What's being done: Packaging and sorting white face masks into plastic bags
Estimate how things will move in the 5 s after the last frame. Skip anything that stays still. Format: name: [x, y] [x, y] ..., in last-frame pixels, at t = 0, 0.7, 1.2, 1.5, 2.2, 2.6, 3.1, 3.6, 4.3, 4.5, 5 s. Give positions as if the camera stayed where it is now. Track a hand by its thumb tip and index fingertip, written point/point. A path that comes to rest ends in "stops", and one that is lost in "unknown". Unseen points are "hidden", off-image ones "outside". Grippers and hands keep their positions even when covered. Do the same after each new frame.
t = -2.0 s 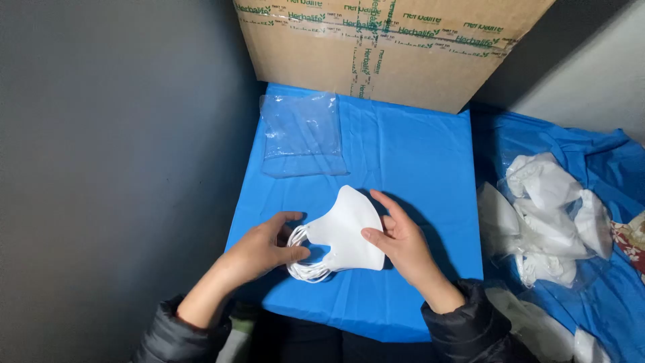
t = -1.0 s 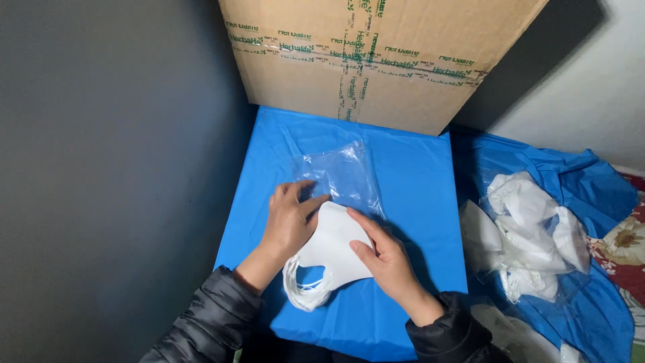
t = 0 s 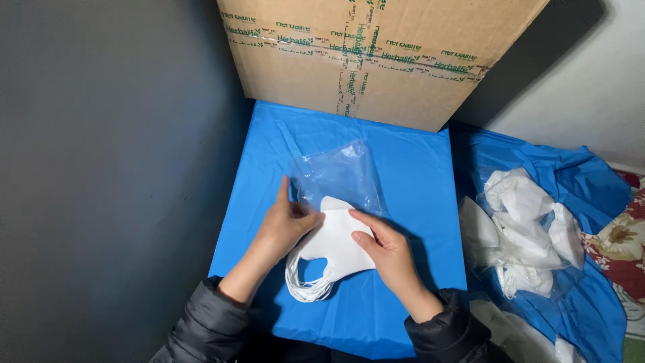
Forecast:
stack of white face masks: [333, 242] [328, 234] [328, 218] [331, 208] [335, 180] [325, 171] [319, 158] [330, 167] stops
clear plastic bag: [338, 182] [334, 184] [333, 175] [330, 176] [329, 171] [320, 169] [316, 163] [330, 171] [334, 169] stops
left hand: [324, 217]/[284, 178] [323, 219]/[291, 176] [307, 207]/[298, 174] [303, 210]/[312, 187] [306, 211]/[313, 181] [300, 210]/[308, 179] [300, 217]/[307, 184] [311, 200]/[305, 165] [324, 217]/[305, 188] [331, 232]/[299, 199] [335, 221]/[310, 183]
right hand: [353, 235]/[352, 211] [361, 266]/[334, 220] [364, 217]/[338, 202] [366, 209]/[346, 192] [352, 192]/[330, 167] [341, 191]/[309, 167] [338, 180]/[322, 150] [348, 203]/[338, 171] [348, 204]/[339, 176] stops

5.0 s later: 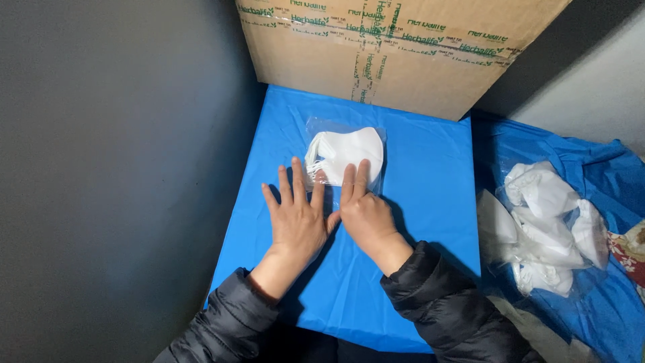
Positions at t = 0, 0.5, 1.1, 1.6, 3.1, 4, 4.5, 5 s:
stack of white face masks: [345, 156] [345, 157] [345, 158] [346, 163] [359, 172] [359, 208] [394, 287] outside
clear plastic bag: [346, 159] [346, 159] [345, 162] [346, 167] [359, 172] [359, 208] [390, 286] outside
left hand: [343, 211]/[319, 172] [340, 217]/[329, 177] [308, 193]/[309, 174] [313, 186]/[308, 173] [331, 207]/[324, 202] [333, 225]/[325, 204] [364, 319]/[367, 267] [322, 290]/[320, 259]
right hand: [355, 195]/[349, 166] [357, 195]/[353, 169] [359, 208]/[356, 180] [348, 238]/[348, 214] [391, 202]/[391, 205] [399, 228]/[401, 230] [416, 315]/[433, 255] outside

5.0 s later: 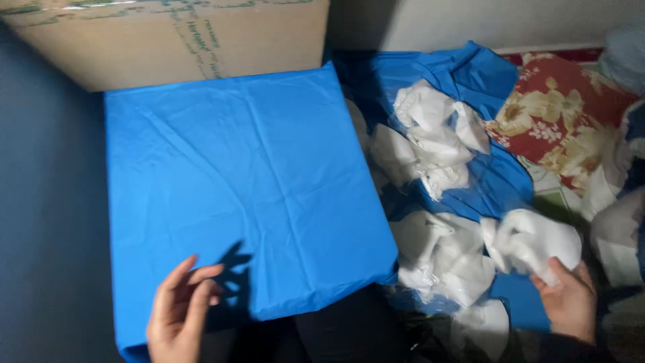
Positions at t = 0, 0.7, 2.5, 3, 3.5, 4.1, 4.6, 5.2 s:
clear plastic bag: hidden hidden [351, 161] [358, 165] [355, 113] [219, 168] [154, 108] [103, 125]
stack of white face masks: hidden hidden [357, 157] [361, 162] [319, 107] [85, 184] [172, 206] [226, 129]
right hand: [552, 260]/[562, 247] [495, 299]/[517, 290] [363, 201]/[365, 184] [388, 169]/[382, 164] [372, 167]/[383, 172] [253, 196]/[256, 145] [251, 201]/[253, 173] [279, 121]/[281, 103]

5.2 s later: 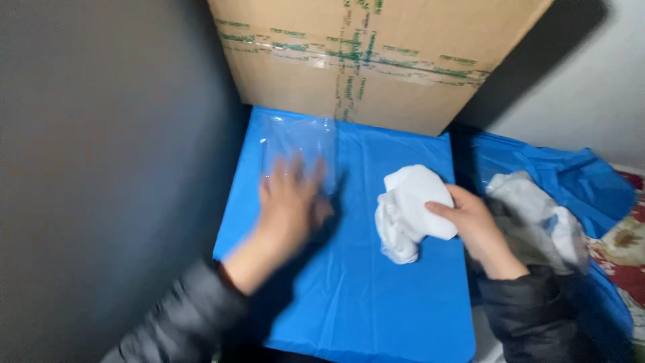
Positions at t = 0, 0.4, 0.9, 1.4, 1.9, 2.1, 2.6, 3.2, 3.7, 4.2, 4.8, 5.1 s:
stack of white face masks: [415, 209] [415, 195] [418, 191] [423, 199] stops
single white face mask: hidden hidden hidden [400, 205] [350, 229] [348, 230] [348, 233] [350, 234] [350, 234] [351, 234] hidden hidden
single white face mask: hidden hidden hidden hidden hidden hidden hidden hidden hidden [422, 178] [352, 235] [352, 226]
left hand: [325, 213]/[321, 162] [309, 228]/[300, 203] [325, 250]/[330, 241] [319, 257]/[311, 216] [304, 244]/[309, 227] [303, 242]/[305, 229] [300, 243]/[298, 236] [307, 248]/[302, 237] [303, 245]/[303, 236] [318, 248]/[301, 226] [322, 261]/[307, 217] [306, 245]/[304, 222]
right hand: [427, 204]/[430, 188] [428, 190]/[448, 175] [428, 186]/[446, 166] [432, 217]/[431, 204] [379, 234]/[375, 213] [378, 235]/[370, 219] [386, 244]/[369, 223] [446, 197]/[441, 185] [431, 194]/[448, 167] [439, 190]/[448, 172] [387, 247]/[384, 222] [380, 235]/[380, 203]

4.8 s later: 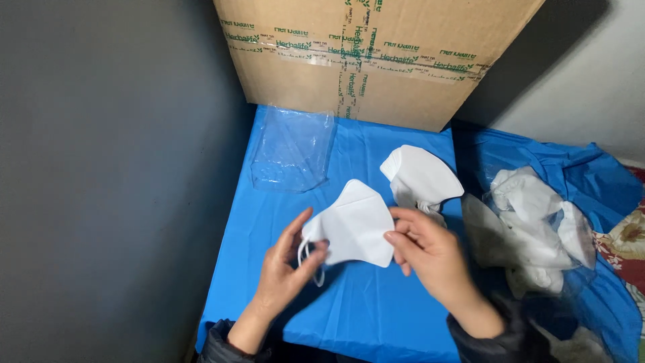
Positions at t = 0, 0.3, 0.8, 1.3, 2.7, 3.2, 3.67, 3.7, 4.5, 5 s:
single white face mask: hidden hidden hidden hidden hidden [422, 172] [418, 174] [417, 178] [351, 220] [350, 222]
left hand: [326, 253]/[310, 211] [310, 238]/[308, 215] [308, 238]/[309, 222] [307, 241]/[309, 224] [315, 240]/[305, 220] [316, 240]/[303, 219] [316, 241]/[308, 216] [316, 241]/[309, 216] [308, 239]/[309, 220] [304, 238]/[307, 223]
right hand: [389, 239]/[386, 214] [383, 228]/[382, 197] [381, 228]/[378, 205] [381, 230]/[375, 213] [432, 183]/[447, 155] [430, 188]/[444, 157] [448, 176]/[450, 173] [449, 178]/[450, 175] [379, 222]/[376, 200] [382, 221]/[372, 211]

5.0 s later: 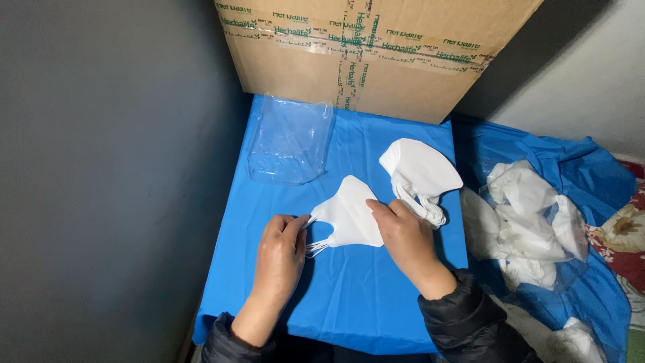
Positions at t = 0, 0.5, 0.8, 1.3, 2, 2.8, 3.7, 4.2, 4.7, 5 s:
single white face mask: hidden hidden hidden [421, 164] [346, 221] [351, 212] stops
left hand: [302, 230]/[305, 215] [311, 230]/[303, 211] [311, 230]/[303, 211] [310, 230]/[302, 210] [322, 248]/[299, 198] [306, 230]/[308, 212] [313, 232]/[305, 211] stops
right hand: [381, 212]/[371, 202] [436, 174]/[451, 144] [434, 174]/[449, 151] [433, 178]/[447, 153] [383, 227]/[382, 223] [382, 214]/[376, 196] [429, 179]/[427, 162] [439, 173]/[450, 152] [441, 173]/[447, 172] [454, 167]/[453, 162]

